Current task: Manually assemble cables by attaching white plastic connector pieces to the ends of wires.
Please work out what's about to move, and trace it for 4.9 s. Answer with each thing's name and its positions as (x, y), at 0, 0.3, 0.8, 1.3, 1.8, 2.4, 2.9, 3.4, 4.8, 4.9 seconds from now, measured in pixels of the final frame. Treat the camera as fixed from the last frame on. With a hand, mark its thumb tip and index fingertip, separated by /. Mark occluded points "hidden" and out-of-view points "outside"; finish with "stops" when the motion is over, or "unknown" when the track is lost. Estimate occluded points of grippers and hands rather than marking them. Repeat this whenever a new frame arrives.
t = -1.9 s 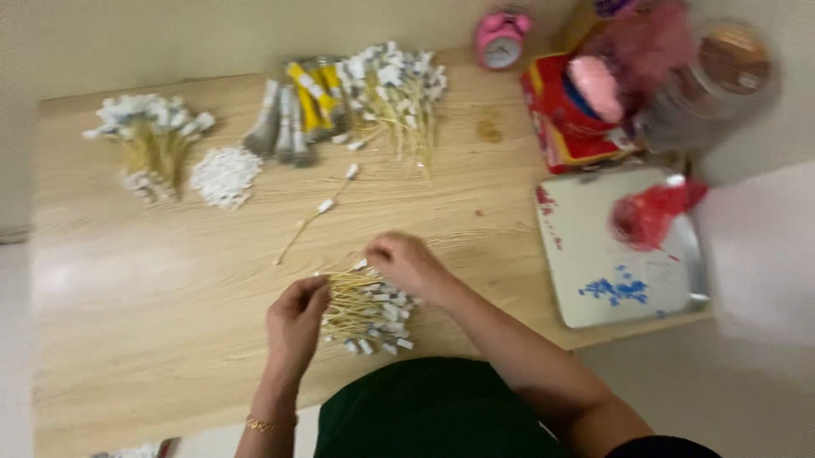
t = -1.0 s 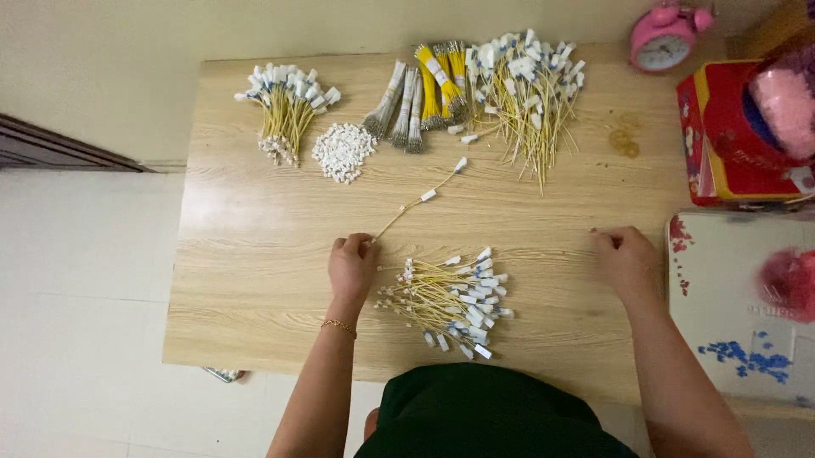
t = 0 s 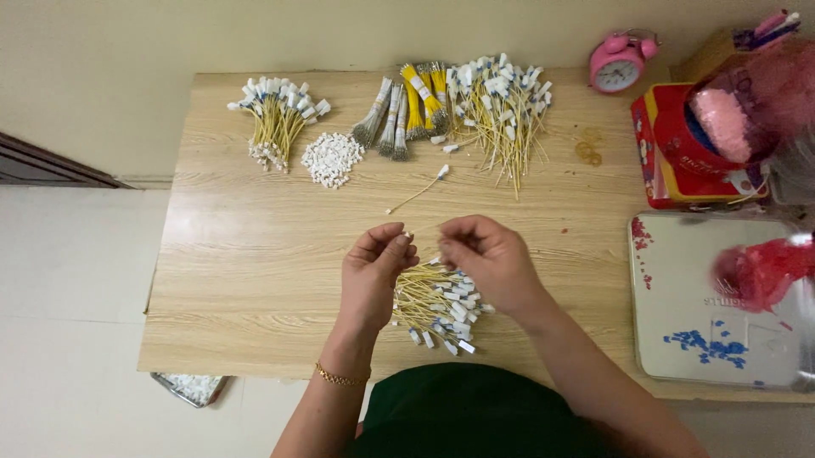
single yellow wire with white connector: (423, 252) (438, 254) (428, 264) (425, 262) (425, 263) (423, 274) (421, 273) (423, 278) hidden hidden
single yellow wire with white connector: (419, 193) (419, 193) (419, 193) (419, 193) (419, 193) (419, 193) (419, 193) (419, 193) (428, 209) (429, 216)
tiny red plastic piece: (564, 230) (564, 230) (564, 230) (564, 230) (564, 230) (564, 230) (564, 230) (564, 230) (571, 237) (547, 237)
left hand: (403, 239)/(400, 228) (413, 252)/(403, 234) (418, 263)/(408, 243) (419, 261)/(410, 240) (415, 261)/(408, 242) (412, 270)/(405, 245) (410, 270)/(403, 246) (420, 285)/(416, 258) (401, 228)/(398, 223) (405, 229)/(400, 225)
right hand: (442, 250)/(444, 235) (427, 252)/(427, 249) (426, 266)/(425, 264) (426, 262)/(427, 257) (424, 263)/(425, 259) (429, 281)/(427, 270) (423, 277)/(420, 270) (428, 282)/(426, 274) (573, 248)/(576, 238) (550, 246)/(548, 237)

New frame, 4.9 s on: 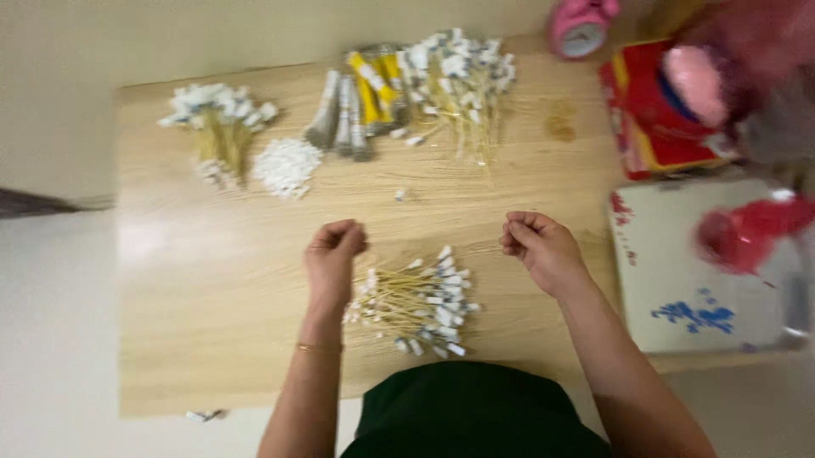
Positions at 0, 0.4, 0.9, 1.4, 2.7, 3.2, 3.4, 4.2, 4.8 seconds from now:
single yellow wire with white connector: (381, 214) (406, 236) (403, 248) (397, 271) (396, 277) (393, 274) (383, 275) (383, 285) (381, 291)
left hand: (359, 229)/(353, 226) (366, 250)/(361, 240) (369, 265)/(360, 249) (381, 278)/(370, 256) (367, 280)/(357, 251) (359, 277)/(352, 252) (364, 277)/(356, 252) (373, 283)/(361, 255) (374, 289)/(362, 254)
right hand: (512, 227)/(509, 217) (399, 256)/(398, 247) (391, 273)/(386, 263) (385, 276)/(383, 275) (381, 293)/(374, 276) (389, 283)/(384, 275) (384, 281)/(380, 280) (387, 288)/(381, 287) (385, 297)/(382, 293)

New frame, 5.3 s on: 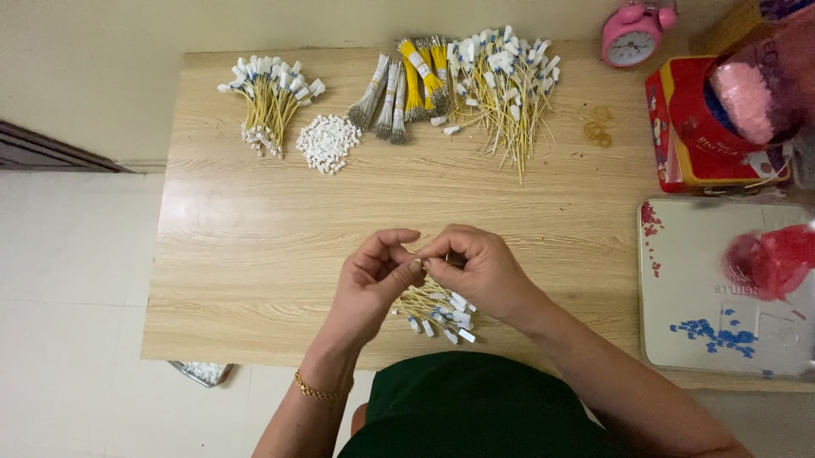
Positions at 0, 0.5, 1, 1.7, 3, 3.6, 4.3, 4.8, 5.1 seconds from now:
bunch of yellow wires with white connectors: (433, 307) (433, 307) (433, 307) (433, 307) (422, 240) (421, 230) (442, 212) (434, 231) (439, 230)
left hand: (420, 267)/(414, 236) (390, 269)/(392, 260) (372, 276)/(369, 262) (365, 278)/(360, 263) (396, 281)/(377, 237) (374, 302)/(354, 267) (391, 283)/(360, 231) (436, 260)/(407, 191) (433, 266)/(409, 197)
right hand: (426, 270)/(422, 261) (493, 231)/(490, 223) (548, 168)/(548, 162) (681, 206)/(680, 200) (686, 236)/(686, 235) (418, 267)/(409, 209) (429, 215)/(440, 209) (415, 231)/(436, 193) (417, 226)/(422, 215)

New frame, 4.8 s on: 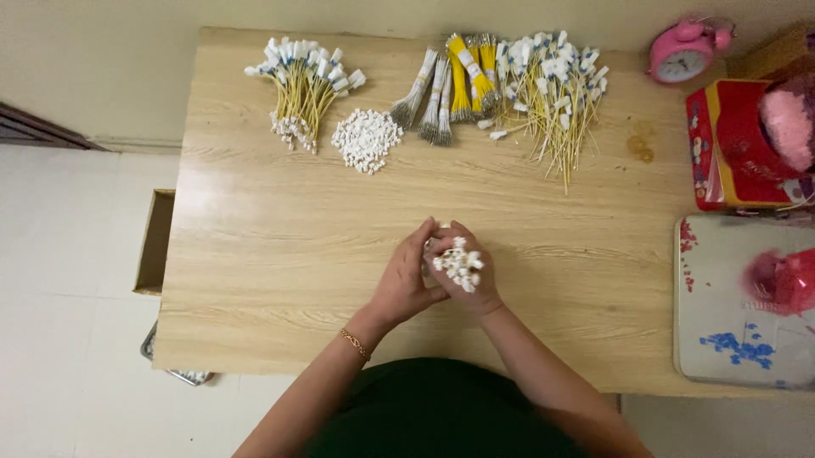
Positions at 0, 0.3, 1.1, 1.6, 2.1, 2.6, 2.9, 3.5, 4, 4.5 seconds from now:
bunch of yellow wires with white connectors: (452, 260) (454, 256) (433, 239) (430, 231) (426, 221) (419, 217) (430, 222) (435, 209) (402, 209) (415, 246)
left hand: (456, 292)/(430, 220) (447, 295)/(426, 222) (395, 247)/(391, 221) (490, 259)/(474, 148) (445, 216)/(451, 148) (449, 285)/(428, 131) (421, 238)/(424, 120) (457, 266)/(422, 176) (434, 218)/(436, 184) (427, 210)/(425, 215)
right hand: (432, 259)/(456, 221) (434, 254)/(441, 243) (421, 242)/(420, 230) (402, 218)/(409, 208) (408, 212)/(405, 209) (396, 217)/(409, 159) (408, 220)/(432, 138) (401, 205)/(428, 139) (364, 228)/(403, 144) (342, 217)/(330, 179)

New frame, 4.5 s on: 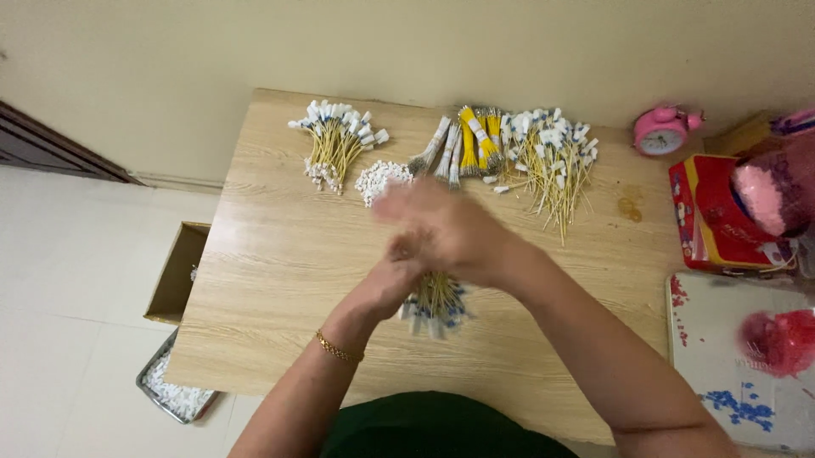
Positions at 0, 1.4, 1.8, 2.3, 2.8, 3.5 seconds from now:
bunch of yellow wires with white connectors: (430, 286) (413, 264) (409, 264) (419, 273) (401, 270) (359, 234)
left hand: (446, 255)/(441, 260) (377, 194)/(426, 203) (373, 198)/(425, 209) (426, 252)/(434, 252) (394, 220)/(407, 239) (321, 201)/(341, 210)
right hand: (382, 246)/(370, 215) (412, 240)/(405, 229) (408, 244)/(412, 237) (415, 231)/(412, 225) (398, 216)/(383, 198) (418, 253)/(414, 245)

